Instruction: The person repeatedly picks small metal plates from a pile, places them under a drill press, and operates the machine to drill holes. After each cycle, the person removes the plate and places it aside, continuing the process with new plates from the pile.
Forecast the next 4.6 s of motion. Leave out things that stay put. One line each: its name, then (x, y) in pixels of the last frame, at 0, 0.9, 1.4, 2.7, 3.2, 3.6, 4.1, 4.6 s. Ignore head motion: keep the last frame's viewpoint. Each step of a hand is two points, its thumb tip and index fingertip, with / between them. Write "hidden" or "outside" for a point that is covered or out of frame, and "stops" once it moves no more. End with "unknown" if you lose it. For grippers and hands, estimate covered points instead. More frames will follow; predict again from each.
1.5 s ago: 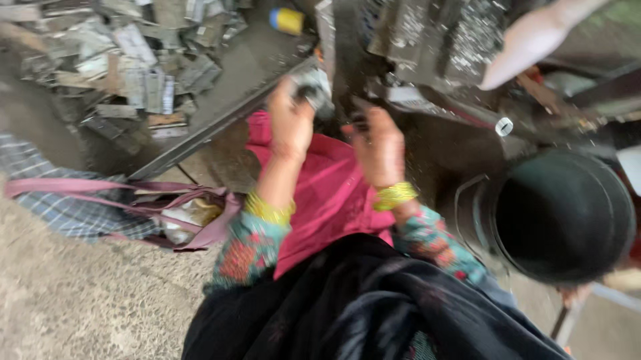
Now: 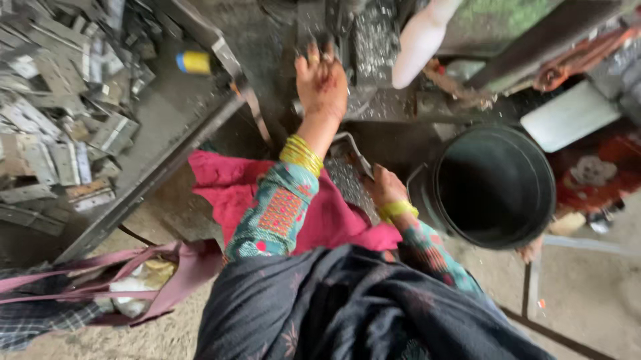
small metal hinge plate: (319, 42) (320, 29) (322, 25) hidden (325, 37) stops
bent metal lever handle: (364, 163) (366, 151) (363, 159) (369, 122) (364, 165) (363, 160) (364, 165) (362, 167)
left hand: (319, 61)/(315, 41) (309, 50)/(309, 32) (330, 53)/(330, 38) (336, 80)/(334, 65) (336, 61)/(332, 45) (335, 66)/(334, 48) (337, 60)/(338, 39) (308, 45)/(304, 17)
right hand: (362, 175)/(375, 170) (368, 172)/(379, 169) (364, 176)/(376, 173) (368, 126)/(380, 115) (362, 176)/(373, 166) (362, 174)/(372, 166) (361, 175)/(372, 172) (357, 176)/(369, 173)

